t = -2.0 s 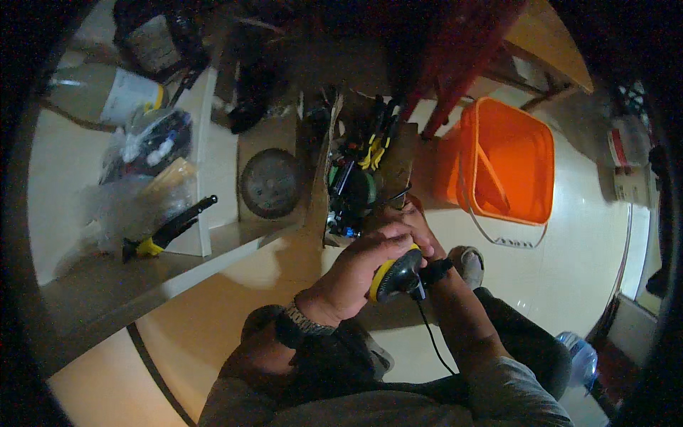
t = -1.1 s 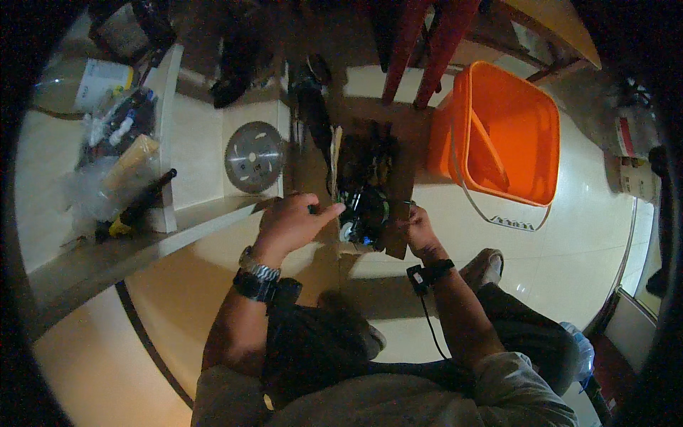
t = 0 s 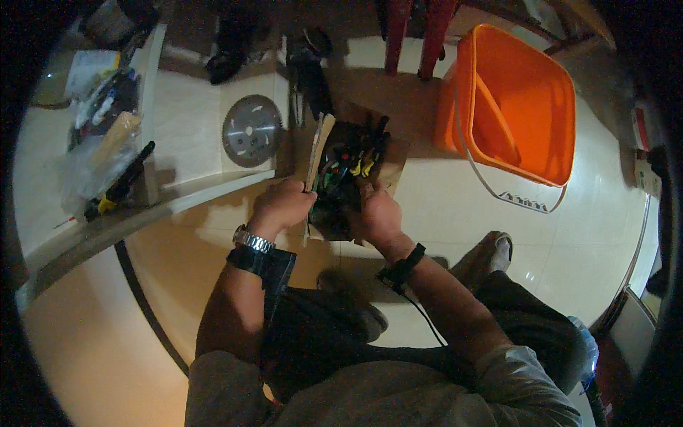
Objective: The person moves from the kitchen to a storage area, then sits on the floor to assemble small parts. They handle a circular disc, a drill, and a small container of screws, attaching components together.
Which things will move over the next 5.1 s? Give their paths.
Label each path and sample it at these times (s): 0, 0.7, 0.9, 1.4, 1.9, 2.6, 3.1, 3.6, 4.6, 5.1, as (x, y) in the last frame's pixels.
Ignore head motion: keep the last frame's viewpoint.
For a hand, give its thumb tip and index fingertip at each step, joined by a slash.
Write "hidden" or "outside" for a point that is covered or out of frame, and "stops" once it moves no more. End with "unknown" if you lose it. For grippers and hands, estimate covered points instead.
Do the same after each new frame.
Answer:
round green device with black power cord: (350, 197) (423, 179) (419, 172) (418, 165) stops
black metal tool with red tips: (342, 182) (342, 182) (342, 182) (342, 182) (353, 181) (442, 179) (436, 183) stops
yellow and black pliers: (362, 155) (362, 155) (362, 155) (362, 155) (362, 155) (362, 155) (362, 155) (370, 145) (414, 172) (414, 169)
left hand: (311, 194)/(299, 197) (312, 191)/(298, 199) (314, 194)/(299, 200) (326, 196)/(311, 203) (326, 195)/(310, 204) (318, 191)/(303, 197) (311, 192)/(298, 199) stops
right hand: (345, 209)/(362, 181) (433, 178)/(430, 172) (426, 171)/(427, 164) (381, 202)/(383, 191) (335, 195)/(339, 190) (425, 191)/(430, 189) (387, 194)/(388, 179) (361, 158)/(356, 147) (411, 167)/(410, 158) (352, 164)/(342, 147)

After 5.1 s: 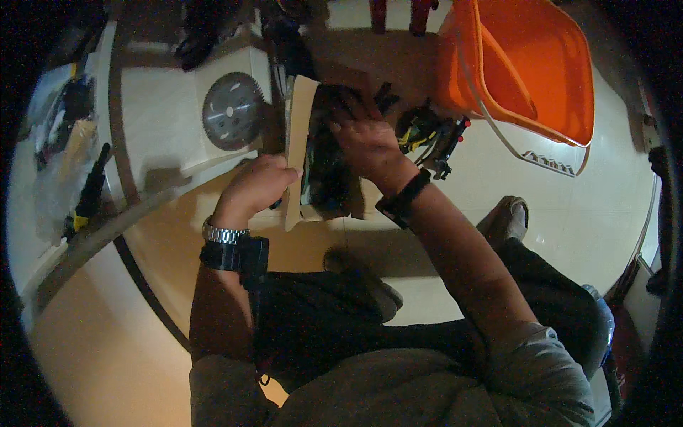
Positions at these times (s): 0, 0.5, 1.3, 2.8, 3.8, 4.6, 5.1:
green grinding disc: (318, 155) (325, 146) (335, 132) (337, 120) stops
small gray grinding wheel with shank: (314, 190) (314, 190) (314, 190) (314, 190) (342, 170) (352, 160) (367, 162)
right hand: (343, 133)/(329, 114) (353, 135)/(340, 118) (359, 126)/(351, 108) (362, 174)/(361, 168) (353, 169)/(347, 164) (372, 162)/(362, 160) (383, 163)/(371, 160)

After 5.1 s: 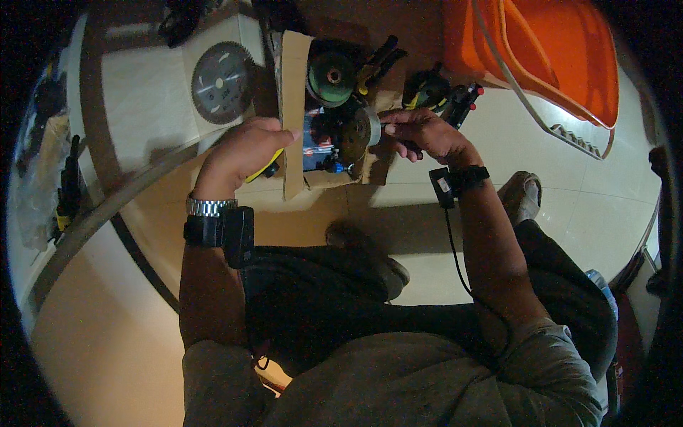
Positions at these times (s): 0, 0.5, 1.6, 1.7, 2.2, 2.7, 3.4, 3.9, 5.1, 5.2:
open cardboard box: (334, 113) (334, 113) (334, 113) (334, 113) (334, 113) (334, 113) (334, 113) (334, 113) (318, 98) (314, 99)
small gray grinding wheel with shank: (370, 126) (374, 124) (345, 142) (340, 143) (338, 139) (334, 143) (322, 143) (298, 132) stops
left hand: (296, 135)/(284, 149) (304, 134)/(291, 150) (306, 135)/(299, 152) (304, 134)/(296, 152) (303, 130)/(294, 146) (299, 132)/(290, 147) (294, 132)/(287, 148) (290, 135)/(279, 150) (287, 121)/(289, 134) (285, 124)/(283, 142)
right hand: (388, 128)/(375, 125) (393, 124)/(381, 126) (371, 140)/(365, 138) (370, 148)/(363, 143) (365, 145)/(357, 141) (354, 149)/(349, 148) (349, 157)/(350, 155) (381, 159)/(381, 153) (345, 157)/(327, 148) (346, 165)/(329, 156)

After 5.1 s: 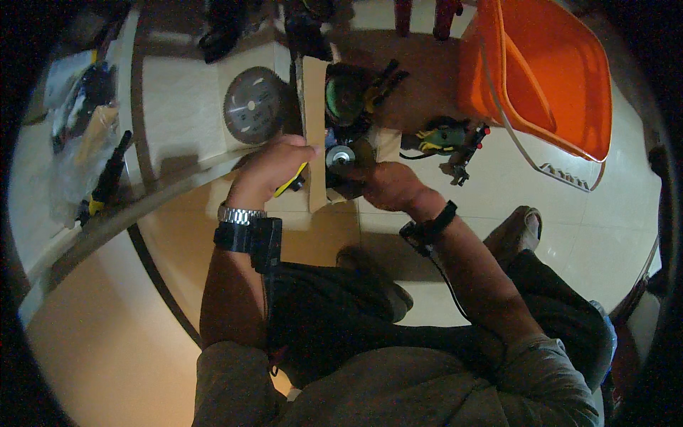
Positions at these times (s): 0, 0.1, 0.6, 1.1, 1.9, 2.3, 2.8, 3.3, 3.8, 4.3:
black and yellow round backing pad: (292, 179) (291, 183) (292, 181) (289, 179) (292, 175) (292, 175) (284, 177) (289, 195) hidden hidden
small gray grinding wheel with shank: (340, 159) (340, 159) (340, 159) (342, 153) (344, 154) (343, 153) (345, 146) (322, 164) hidden hidden
left hand: (318, 150)/(318, 161) (317, 152)/(313, 168) (318, 152)/(319, 163) (314, 147)/(307, 160) (317, 143)/(312, 155) (316, 143)/(313, 154) (306, 144)/(306, 154) (305, 148)/(306, 163) (299, 140)/(293, 146) (273, 137)/(278, 147)
right hand: (364, 186)/(349, 177) (365, 194)/(350, 184) (369, 170)/(366, 160) (340, 191)/(338, 178) (333, 223)/(326, 204) (332, 217)/(326, 195) (341, 184)/(345, 167) (395, 161)/(395, 153) (391, 156)/(392, 147) (371, 151)/(386, 128)

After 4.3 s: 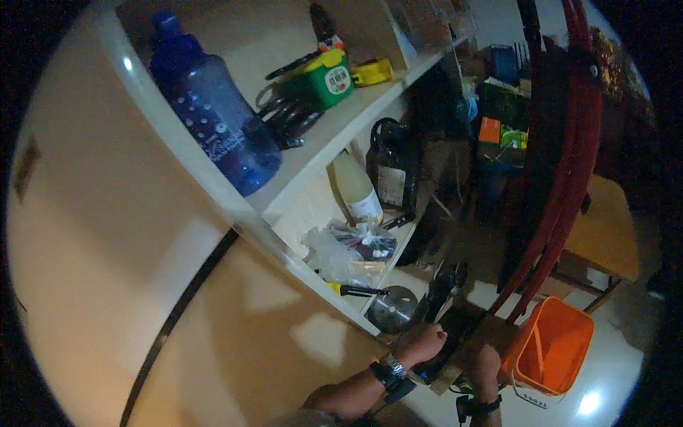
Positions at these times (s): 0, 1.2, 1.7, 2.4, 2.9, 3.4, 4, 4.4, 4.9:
black and yellow round backing pad: hidden (414, 347) (428, 351) hidden hidden hidden (507, 366) (533, 383) (593, 384)
green container with yellow hinged lid: (322, 80) (322, 80) (322, 80) (322, 80) (313, 74) (354, 57) (549, 331) (590, 339) (619, 336)
left hand: (444, 333)/(436, 336) (437, 323)/(441, 330) (455, 323)/(458, 329) (438, 325)/(439, 329) (432, 330)/(432, 332) (440, 333)/(442, 337) (527, 360)/(538, 338) (541, 367)/(551, 347) (605, 365)/(608, 355)
right hand: (463, 354)/(470, 348) (320, 87)/(326, 84) (305, 141)/(317, 133) (300, 74)/(313, 44) (274, 74)/(297, 67) (331, 42)/(363, 19) (549, 359)/(579, 297) (590, 364)/(614, 316) (618, 354)/(636, 323)

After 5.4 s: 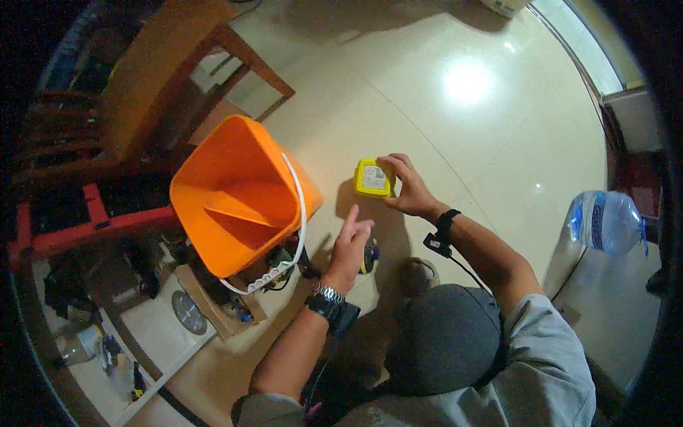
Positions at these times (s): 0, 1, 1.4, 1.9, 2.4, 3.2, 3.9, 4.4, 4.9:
black and yellow round backing pad: (368, 256) (363, 219) (360, 223) (362, 233) (352, 249) (357, 258) (358, 256) (358, 253) (359, 251)
small dark metal drill attachment: hidden hidden hidden hidden hidden hidden (404, 200) (396, 211) (394, 214)
left hand: (367, 225)/(358, 207) (374, 215)/(364, 193) (367, 211)/(350, 183) (351, 205)/(356, 199) (329, 227)/(351, 222) (332, 236)/(359, 229) (335, 236)/(361, 230) (337, 234)/(360, 228) (339, 232)/(360, 226)
right hand: (385, 197)/(380, 159) (386, 176)/(395, 179) (402, 162)/(397, 158) (410, 192)/(410, 191) (407, 191)/(408, 189) (380, 181)/(373, 174) (402, 206)/(406, 195) (398, 217)/(399, 206) (397, 218)/(396, 208)

